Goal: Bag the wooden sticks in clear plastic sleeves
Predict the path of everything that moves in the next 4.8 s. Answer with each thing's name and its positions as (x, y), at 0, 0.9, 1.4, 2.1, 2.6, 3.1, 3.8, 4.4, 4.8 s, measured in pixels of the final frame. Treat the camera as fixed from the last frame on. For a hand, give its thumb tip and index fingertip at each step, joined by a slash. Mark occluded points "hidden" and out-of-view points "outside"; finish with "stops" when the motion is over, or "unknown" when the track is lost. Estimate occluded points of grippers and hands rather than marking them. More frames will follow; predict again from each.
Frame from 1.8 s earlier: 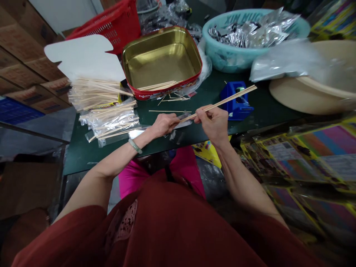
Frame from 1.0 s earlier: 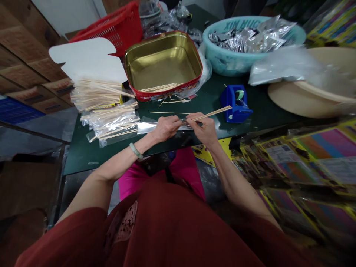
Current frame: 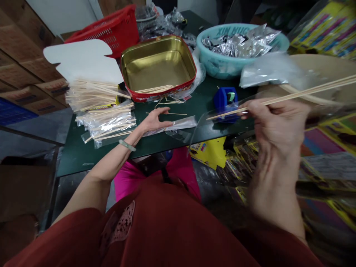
bunch of wooden sticks: (278, 99) (189, 127) (162, 150) (161, 154) (166, 156) (166, 138) (170, 145) (175, 155) (173, 152)
clear plastic sleeve: (228, 116) (176, 139) (165, 147) (164, 151) (167, 153) (165, 138) (170, 140) (173, 150) (171, 150)
bundle of empty clear sleeves: (167, 127) (159, 133) stops
left hand: (173, 129)/(172, 113) (184, 141)/(182, 144) (183, 134)/(181, 140) (176, 128)/(184, 129) (178, 132)/(182, 135) (168, 111)/(169, 117) (175, 117)/(176, 123) (174, 128)/(175, 126) (173, 128)/(175, 129)
right hand: (255, 98)/(258, 104) (211, 102)/(200, 100) (183, 122)/(184, 125) (180, 126)/(178, 127) (212, 120)/(209, 123) (219, 169)/(217, 167) (178, 129)/(178, 127) (182, 130)/(180, 130) (184, 129)/(179, 131)

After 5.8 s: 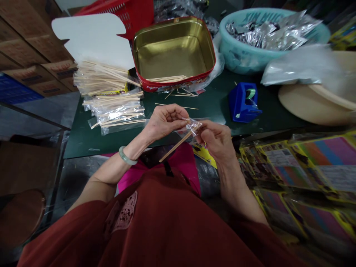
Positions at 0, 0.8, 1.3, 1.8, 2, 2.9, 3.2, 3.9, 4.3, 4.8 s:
bunch of wooden sticks: (181, 142) (181, 144) (179, 143) (174, 146) (174, 144) (178, 153) (174, 155) (179, 139) (183, 140) (188, 157)
clear plastic sleeve: (180, 140) (179, 142) (177, 142) (172, 144) (173, 143) (177, 151) (175, 154) (180, 136) (182, 135) (185, 153)
left hand: (195, 124)/(186, 119) (194, 128)/(188, 126) (190, 123)/(182, 129) (191, 124)/(182, 130) (192, 126)/(182, 131) (182, 135)/(182, 142) (181, 136)/(187, 143) (184, 131)/(184, 132) (191, 122)/(187, 125) (185, 116)/(185, 114)
right hand: (200, 130)/(189, 129) (193, 123)/(195, 132) (197, 121)/(196, 117) (198, 126)/(190, 126) (196, 128)/(191, 129) (189, 129)/(182, 128) (199, 122)/(195, 127) (257, 83)/(248, 89) (188, 119)/(190, 120) (191, 121)/(191, 121)

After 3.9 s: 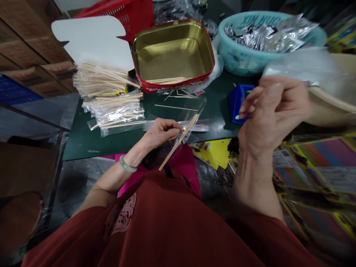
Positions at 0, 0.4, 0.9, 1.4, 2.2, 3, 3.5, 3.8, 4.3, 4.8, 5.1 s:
bunch of wooden sticks: (179, 141) (183, 142) (188, 159) (186, 156) (177, 143) (173, 146) (150, 130) (119, 106) (117, 101) stops
clear plastic sleeve: (180, 138) (182, 137) (185, 155) (183, 153) (176, 143) (172, 145) (148, 129) (119, 107) (117, 102) stops
bunch of wooden sticks: hidden hidden hidden hidden hidden hidden hidden hidden (167, 75) (174, 78) (175, 74)
left hand: (183, 133)/(184, 134) (191, 124)/(186, 127) (185, 118)/(185, 116) (181, 116)/(183, 121) (191, 124)/(178, 118) (187, 126)/(180, 131) (151, 107)/(145, 109) (101, 104)/(97, 102) (135, 80)/(135, 82) (155, 87)/(157, 86) (155, 83)/(155, 84)
right hand: (257, 86)/(248, 92) (187, 121)/(189, 121) (191, 123)/(191, 122) (192, 125)/(192, 123) (187, 125)/(190, 133) (189, 120)/(192, 135) (197, 120)/(196, 126) (206, 119)/(206, 124) stops

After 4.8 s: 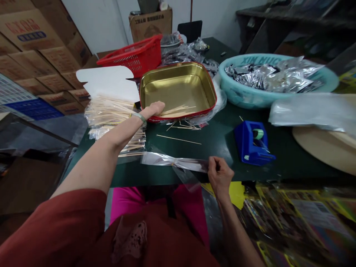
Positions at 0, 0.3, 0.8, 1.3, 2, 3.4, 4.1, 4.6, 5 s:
bunch of wooden sticks: (177, 111) (177, 108) (183, 74) (208, 136) (194, 141) (245, 158) (252, 165) (226, 165) (223, 164)
left hand: (158, 116)/(161, 115) (159, 114)/(159, 114) (175, 110)/(171, 113) (188, 147)/(187, 147) (184, 152)/(181, 155) (193, 165)/(193, 166) (189, 161)/(191, 164) (190, 161)/(192, 161) (188, 168)/(188, 158)
right hand: (210, 158)/(208, 161) (210, 157)/(208, 160) (213, 157)/(210, 154) (191, 132)/(192, 136) (194, 136)/(194, 142) (229, 159)/(228, 161) (225, 159)/(225, 163) (209, 161)/(205, 162) (209, 160)/(206, 163)

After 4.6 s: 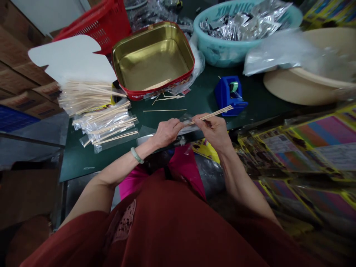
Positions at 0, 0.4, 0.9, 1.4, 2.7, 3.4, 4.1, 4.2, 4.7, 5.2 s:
bunch of wooden sticks: (207, 117) (205, 118) (245, 105) (220, 108) (233, 107) (207, 115) (252, 94) (296, 85) (203, 109) (147, 135)
clear plastic sleeve: (186, 125) (185, 125) (180, 124) (184, 124) (189, 121) (188, 120) (201, 111) (241, 93) (175, 127) (140, 161)
bundle of empty clear sleeves: (167, 133) (165, 134) (162, 132) (163, 132) (169, 128) (168, 129) (168, 129) (171, 125) (164, 130) (154, 139)
left hand: (178, 126)/(181, 127) (178, 135)/(177, 126) (174, 134)/(169, 122) (171, 131)/(174, 132) (180, 124)/(178, 128) (179, 122)/(180, 125) (176, 131)/(173, 127) (174, 131)/(171, 127) (166, 141)/(171, 133) (146, 164)/(148, 160)
right hand: (193, 119)/(191, 122) (194, 119)/(192, 123) (234, 104)/(235, 107) (208, 112)/(206, 115) (210, 110)/(209, 115) (191, 118)/(189, 123) (233, 96)/(233, 98) (265, 84)/(264, 90) (180, 120)/(182, 121) (148, 111)/(147, 96)

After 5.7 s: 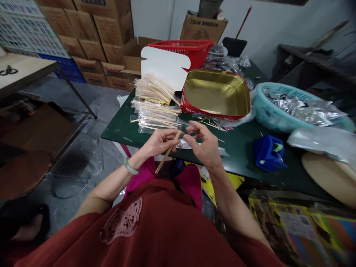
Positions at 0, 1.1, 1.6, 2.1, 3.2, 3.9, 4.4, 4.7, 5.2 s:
bunch of wooden sticks: (168, 152) (180, 145) (174, 145) (180, 141) (185, 158) (184, 155) (182, 152) (183, 156) (184, 141)
clear plastic sleeve: (169, 150) (184, 143) (175, 142) (179, 140) (185, 154) (184, 153) (183, 150) (181, 154) (184, 141)
left hand: (183, 143)/(185, 137) (182, 141)/(189, 144) (182, 121)/(180, 126) (188, 117)/(185, 122) (197, 131)/(195, 131) (193, 133)/(194, 135) (200, 136)/(193, 134) (199, 130)/(190, 127) (186, 114)/(176, 116)
right hand: (183, 135)/(187, 122) (190, 135)/(186, 138) (258, 182)/(251, 184) unknown

